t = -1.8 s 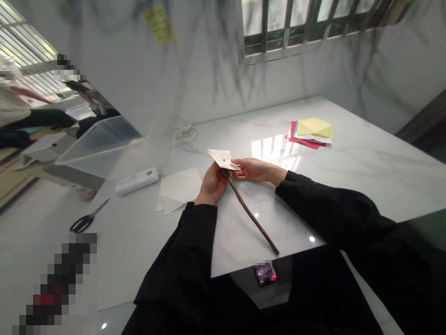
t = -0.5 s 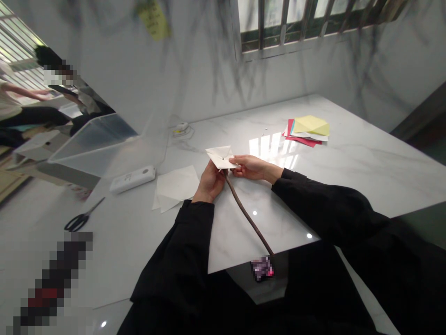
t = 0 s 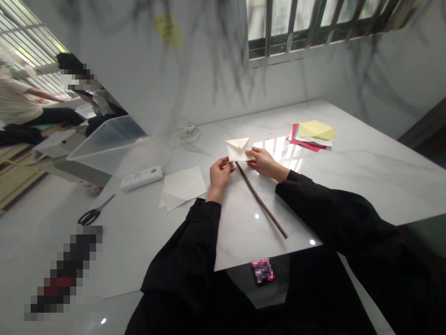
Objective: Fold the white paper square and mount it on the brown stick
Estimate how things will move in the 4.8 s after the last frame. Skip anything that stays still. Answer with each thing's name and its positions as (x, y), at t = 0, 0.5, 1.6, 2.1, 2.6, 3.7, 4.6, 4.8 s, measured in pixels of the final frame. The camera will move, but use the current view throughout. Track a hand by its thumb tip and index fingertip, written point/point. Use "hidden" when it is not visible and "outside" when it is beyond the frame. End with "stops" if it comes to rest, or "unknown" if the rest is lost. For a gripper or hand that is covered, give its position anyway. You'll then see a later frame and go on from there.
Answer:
brown stick: (260, 202) (271, 197) stops
small metal pin: (239, 148) (237, 151) hidden hidden (240, 156) hidden (261, 150) hidden
left hand: (233, 159)/(230, 159) (235, 150)/(235, 150) (241, 153)/(237, 154) (242, 153)/(239, 156) (242, 153)/(241, 155) (234, 158)/(234, 153) (232, 148)/(228, 150) (235, 149)/(228, 150)
right hand: (243, 152)/(245, 153) (243, 154)/(244, 154) (240, 155)/(239, 155) (240, 156)/(240, 155) (241, 155)/(242, 155) (261, 150)/(258, 151) (261, 150)/(258, 148) (253, 142)/(250, 145)

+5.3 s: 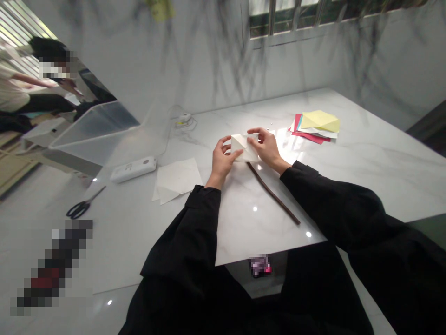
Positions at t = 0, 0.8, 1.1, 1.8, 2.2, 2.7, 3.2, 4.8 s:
white paper square: (243, 147) (240, 139) (240, 140) (241, 142) (241, 140) (207, 144) (177, 176) (176, 176)
left hand: (243, 150)/(232, 137) (227, 140)/(221, 145) (229, 144)/(219, 149) (229, 148)/(226, 138) (215, 140)/(214, 135) (196, 139)/(195, 132) (193, 177)/(191, 168) (208, 149)/(213, 153)
right hand: (247, 138)/(247, 134) (253, 138)/(253, 124) (254, 145)/(245, 141) (253, 136)/(251, 131) (254, 132)/(254, 130) (251, 135)/(247, 131) (243, 142)/(242, 139) (267, 251)/(257, 249)

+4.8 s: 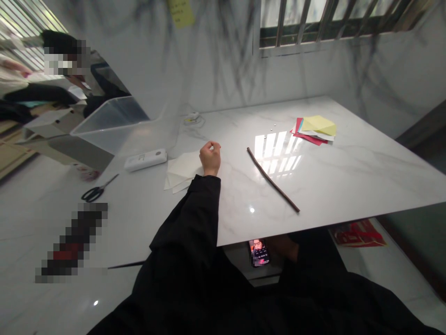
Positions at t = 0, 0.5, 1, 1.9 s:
right hand: (265, 243)/(256, 241) (265, 241)/(259, 243) (268, 254)/(261, 253) (327, 112)/(329, 99)

